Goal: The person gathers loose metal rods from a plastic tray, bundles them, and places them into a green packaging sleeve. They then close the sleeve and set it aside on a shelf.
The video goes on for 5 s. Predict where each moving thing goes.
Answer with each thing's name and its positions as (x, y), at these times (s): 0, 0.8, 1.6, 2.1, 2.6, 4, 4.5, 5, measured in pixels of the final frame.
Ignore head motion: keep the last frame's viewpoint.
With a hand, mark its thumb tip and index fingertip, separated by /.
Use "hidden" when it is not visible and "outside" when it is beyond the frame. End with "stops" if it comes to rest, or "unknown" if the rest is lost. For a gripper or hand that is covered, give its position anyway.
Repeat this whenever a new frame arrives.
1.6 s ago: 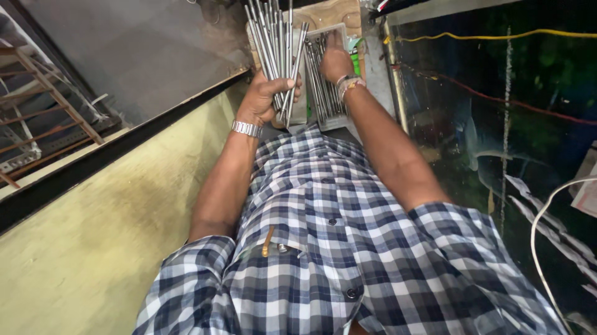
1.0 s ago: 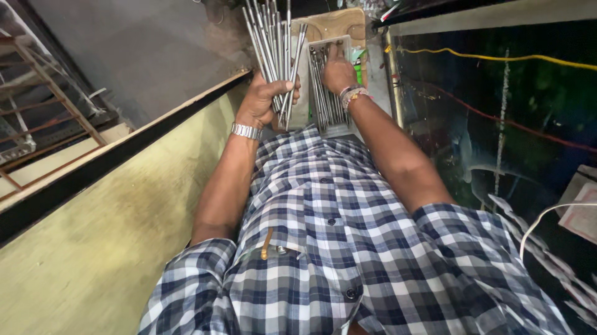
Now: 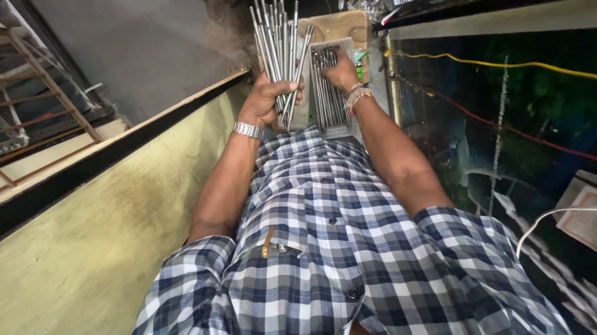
large bundle of steel rods: (281, 56) (282, 58) (287, 79) (288, 86) (294, 90) (325, 94) (327, 82) (323, 83)
small bundle of steel rods: (333, 88) (326, 90) (357, 77) (354, 82) (359, 80) (345, 88) (338, 80) (339, 84)
long off-white pouch: (302, 100) (302, 100) (302, 100) (302, 100) (302, 100) (302, 100) (302, 100) (296, 88)
left hand: (293, 85)/(296, 71) (291, 84)/(294, 69) (288, 91)/(291, 74) (289, 91)/(292, 72) (291, 93)/(294, 75) (337, 113)/(327, 98) (344, 108)/(341, 89) (296, 97)/(270, 82)
right hand: (325, 72)/(334, 47) (322, 107)/(331, 83) (350, 83)/(348, 73) (347, 84)/(344, 72) (355, 82)/(350, 66) (340, 86)/(340, 77) (341, 109)/(335, 95) (345, 101)/(340, 89)

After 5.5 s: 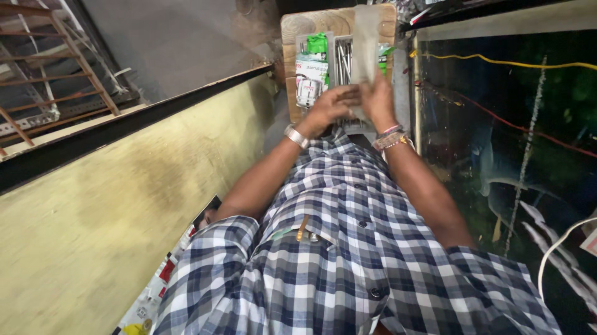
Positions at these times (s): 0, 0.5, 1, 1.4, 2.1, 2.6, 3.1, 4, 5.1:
long off-white pouch: (366, 54) (340, 80) (352, 77) (354, 74) (354, 121) stops
white printed packet: (311, 82) (311, 85) (310, 84) (320, 75) (354, 72) (354, 70) (350, 85) stops
green sleeve of rods: (383, 63) (383, 63) (383, 63) (383, 63) (393, 81) (419, 69) (371, 58) (375, 57) (370, 48)
left hand: (344, 106)/(345, 88) (310, 84)/(299, 77) (310, 98)/(302, 86) (314, 92)/(315, 87) (353, 106)/(370, 83) (360, 103)/(370, 76) (357, 36)/(363, 11) (355, 18)/(363, 3) (361, 16)/outside
right hand: (360, 83)/(368, 69) (338, 100)/(342, 71) (344, 113)/(343, 84) (352, 102)/(344, 86) (376, 97)/(380, 93) (401, 88)/(399, 85) (374, 97)/(369, 82) (367, 103)/(365, 90) (372, 97)/(379, 71)

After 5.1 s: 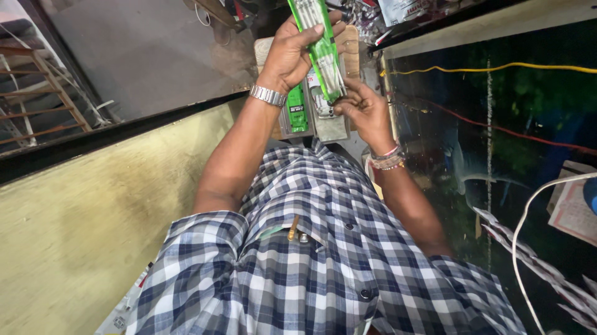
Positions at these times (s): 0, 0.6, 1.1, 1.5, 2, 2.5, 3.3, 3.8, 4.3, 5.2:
green sleeve of rods: (320, 47) (324, 47) (326, 46) (324, 50) (327, 88) (334, 123) stops
green sleeve of rods: (296, 104) (296, 104) (296, 104) (296, 104) (292, 86) (293, 83) (304, 94) (322, 75) (324, 60) (328, 48)
left hand: (319, 30)/(325, 11) (326, 32)/(332, 15) (322, 31)/(329, 10) (326, 42)/(332, 25) (298, 98)/(290, 84) (298, 97)/(293, 91) (301, 100)/(299, 98) (328, 76)/(330, 60) (330, 58)/(335, 42) (336, 52)/(338, 32)
right hand: (340, 103)/(343, 78) (341, 100)/(345, 73) (338, 91)/(345, 71) (328, 100)/(346, 75) (333, 130)/(338, 111) (352, 131)/(355, 117) (320, 112)/(320, 101) (323, 108)/(323, 92) (332, 114)/(330, 101) (334, 107)/(333, 100)

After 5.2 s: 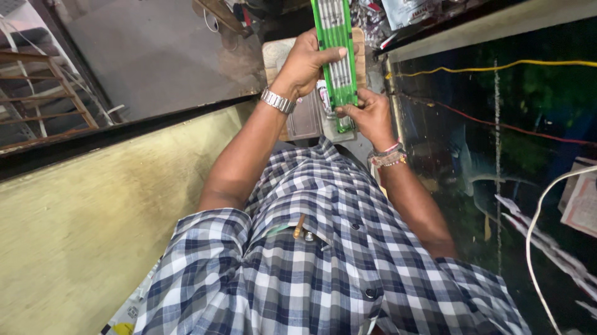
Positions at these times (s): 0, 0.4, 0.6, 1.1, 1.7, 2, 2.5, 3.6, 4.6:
green sleeve of rods: (336, 48) (334, 61) (353, 75) (359, 72) (347, 66) (349, 66) (356, 58) (334, 97) (334, 97)
single steel rod: hidden hidden hidden hidden (332, 43) (333, 42) (325, 34) (310, 52) outside
left hand: (344, 51)/(346, 33) (319, 54)/(319, 49) (294, 87)/(283, 84) (289, 94)/(286, 93) (338, 70)/(330, 70) (340, 67)/(327, 68) (333, 60)/(322, 59) (308, 36)/(304, 38) outside
right hand: (341, 106)/(341, 99) (339, 106)/(336, 98) (351, 111)/(348, 104) (357, 111)/(353, 106) (347, 110)/(342, 98) (347, 107)/(342, 95) (357, 106)/(352, 96) (315, 95)/(313, 86) (330, 43)/(333, 21)

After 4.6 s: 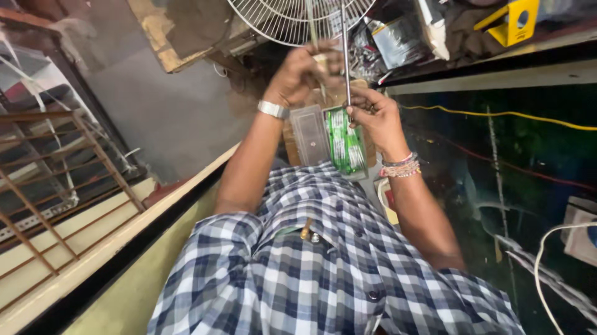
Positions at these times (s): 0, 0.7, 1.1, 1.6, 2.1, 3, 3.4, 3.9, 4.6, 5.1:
single steel rod: (346, 61) (362, 78) (361, 93) (355, 103) (352, 101) (357, 89) (369, 109) (347, 139) stops
fan rotor with shaft: (320, 65) (352, 102) (353, 110) (345, 110) (342, 110) (348, 112) (242, 39) hidden hidden hidden
left hand: (319, 64)/(334, 44) (352, 104)/(368, 79) (355, 113)/(367, 83) (351, 117)/(358, 83) (348, 118)/(356, 84) (353, 122)/(362, 84) (256, 49)/(247, 38) (236, 50)/(216, 42) (315, 154)/(288, 142) (328, 143)/(292, 128)
right hand: (349, 112)/(349, 93) (366, 123)/(363, 107) (369, 137)/(366, 122) (367, 147)/(364, 135) (363, 148)/(362, 134) (362, 138)/(360, 127) (364, 156)/(361, 149) (355, 171)/(363, 167) (360, 167)/(369, 162) (365, 157)/(362, 149)

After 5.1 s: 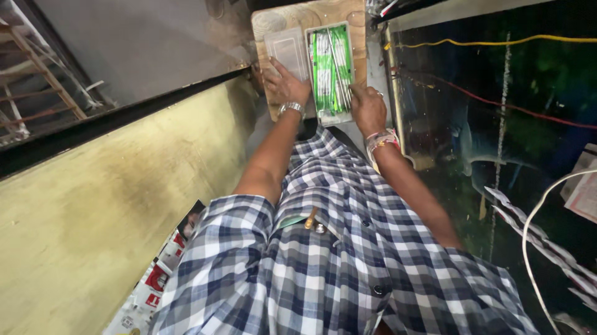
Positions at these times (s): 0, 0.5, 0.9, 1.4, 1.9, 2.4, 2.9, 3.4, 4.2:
green sleeve of rods: (331, 71) (331, 71) (331, 71) (331, 71) (331, 71) (331, 71) (331, 71) (331, 64) (336, 89)
translucent plastic lid: (289, 73) (270, 81) (332, 72) (331, 77) (333, 76) (331, 76) (329, 73) (332, 69) (333, 87)
clear plastic tray: (331, 74) (331, 74) (331, 74) (331, 74) (331, 74) (331, 74) (331, 74) (332, 69) (336, 92)
left hand: (311, 80)/(268, 58) (295, 90)/(249, 69) (353, 99)/(313, 62) (329, 94)/(309, 59) (316, 45)/(305, 29) (309, 35)/(313, 26) (308, 38)/(306, 28) (307, 42)/(306, 29) (328, 82)/(329, 81)
right hand: (351, 97)/(349, 86) (341, 96)/(346, 88) (357, 95)/(359, 82) (348, 119)/(356, 105) (323, 120)/(364, 89) (314, 114)/(349, 78) (315, 109)/(324, 74) (310, 111)/(324, 74) (346, 123)/(344, 117)

